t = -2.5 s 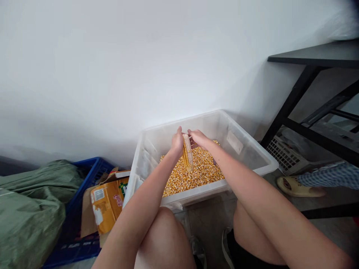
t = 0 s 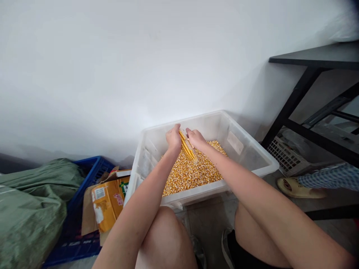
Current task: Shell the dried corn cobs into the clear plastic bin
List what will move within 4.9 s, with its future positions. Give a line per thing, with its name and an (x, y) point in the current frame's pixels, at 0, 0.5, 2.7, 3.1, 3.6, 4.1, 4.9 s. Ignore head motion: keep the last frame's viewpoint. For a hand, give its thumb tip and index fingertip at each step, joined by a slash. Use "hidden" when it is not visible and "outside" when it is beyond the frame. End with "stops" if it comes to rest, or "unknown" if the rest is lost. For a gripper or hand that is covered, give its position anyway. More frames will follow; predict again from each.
dried yellow corn cob: (186, 146) (190, 152) (180, 140) (176, 139) (171, 141) (176, 137) (198, 134)
left hand: (178, 124)/(181, 131) (181, 126)/(186, 135) (182, 125)/(176, 127) (174, 124)/(170, 128) (164, 127)/(162, 131) (170, 126)/(168, 129) (205, 133)/(204, 136)
right hand: (186, 128)/(186, 140) (186, 122)/(185, 137) (182, 131)/(183, 141) (187, 134)/(186, 143) (178, 141)/(176, 146) (184, 135)/(181, 143) (205, 120)/(199, 125)

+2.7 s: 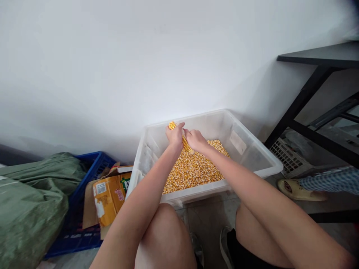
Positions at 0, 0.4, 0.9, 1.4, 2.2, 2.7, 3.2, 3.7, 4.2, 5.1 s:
dried yellow corn cob: (182, 137) (178, 137) (172, 138) (178, 135) (200, 132) (202, 135) (203, 136) (202, 136) (195, 134) (199, 133)
left hand: (184, 122)/(178, 124) (176, 122)/(172, 125) (166, 125)/(164, 128) (171, 124)/(170, 127) (207, 132)/(206, 135) (213, 137)/(209, 137) (213, 138)/(208, 138) (210, 140)/(204, 139) (203, 137)/(200, 136) (208, 137)/(204, 137)
right hand: (184, 128)/(185, 139) (189, 132)/(188, 141) (179, 139)/(178, 144) (186, 133)/(183, 141) (207, 118)/(202, 123) (207, 121)/(199, 125) (206, 121)/(199, 126) (205, 122)/(202, 126) (205, 123)/(202, 127) (206, 121)/(204, 123)

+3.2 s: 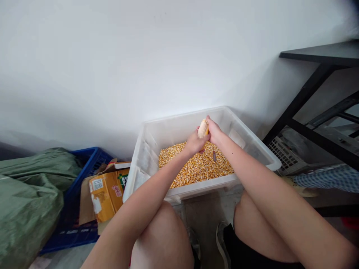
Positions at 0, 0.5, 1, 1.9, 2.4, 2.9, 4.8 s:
dried yellow corn cob: (203, 133) (202, 133) (195, 131) (199, 130) (196, 131) (196, 129) (187, 140)
left hand: (213, 135)/(208, 135) (210, 137)/(203, 136) (203, 134)/(200, 133) (208, 134)/(204, 134) (202, 134)/(196, 134) (201, 135)/(195, 133) (183, 119)/(183, 126)
right hand: (206, 118)/(199, 123) (205, 119)/(202, 123) (205, 120)/(202, 124) (206, 118)/(204, 120) (202, 124)/(203, 125) (204, 126)/(205, 131) unknown

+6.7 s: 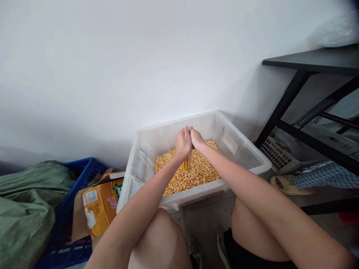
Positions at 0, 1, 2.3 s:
dried yellow corn cob: (187, 153) (183, 146) (189, 153)
left hand: (188, 126)/(191, 136) (180, 126)/(178, 134) (181, 126)/(188, 135)

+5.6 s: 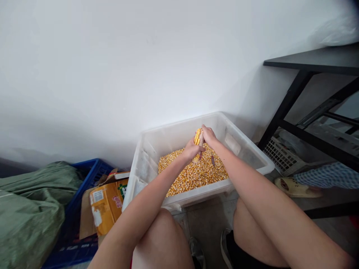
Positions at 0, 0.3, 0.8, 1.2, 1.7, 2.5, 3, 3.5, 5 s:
dried yellow corn cob: (198, 140) (200, 141) (200, 143) (199, 141) (195, 140) (198, 138) (191, 136) (197, 140) (196, 137)
left hand: (205, 150)/(205, 139) (196, 152)/(197, 134) (200, 154)/(203, 135) (202, 153)/(206, 142) (192, 150)/(191, 133) (198, 148)/(199, 138) (194, 144)/(194, 132) (198, 144)/(195, 140) (200, 146)/(195, 142)
right hand: (203, 125)/(196, 131) (204, 125)/(196, 133) (202, 127)/(199, 134) (202, 127)/(199, 133) (204, 125)/(200, 134) (204, 124)/(199, 131) (207, 121)/(200, 129) (198, 122)/(196, 131) (195, 123)/(196, 128)

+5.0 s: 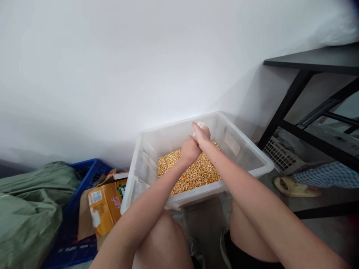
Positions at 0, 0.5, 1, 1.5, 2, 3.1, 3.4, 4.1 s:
dried yellow corn cob: (196, 137) (188, 136) (188, 135) (196, 136) (196, 134) (191, 143) stops
left hand: (200, 146)/(195, 142) (190, 146)/(187, 141) (194, 145)/(188, 140) (201, 145)/(195, 139) unknown
right hand: (195, 123)/(195, 128) (208, 117)/(205, 127) unknown

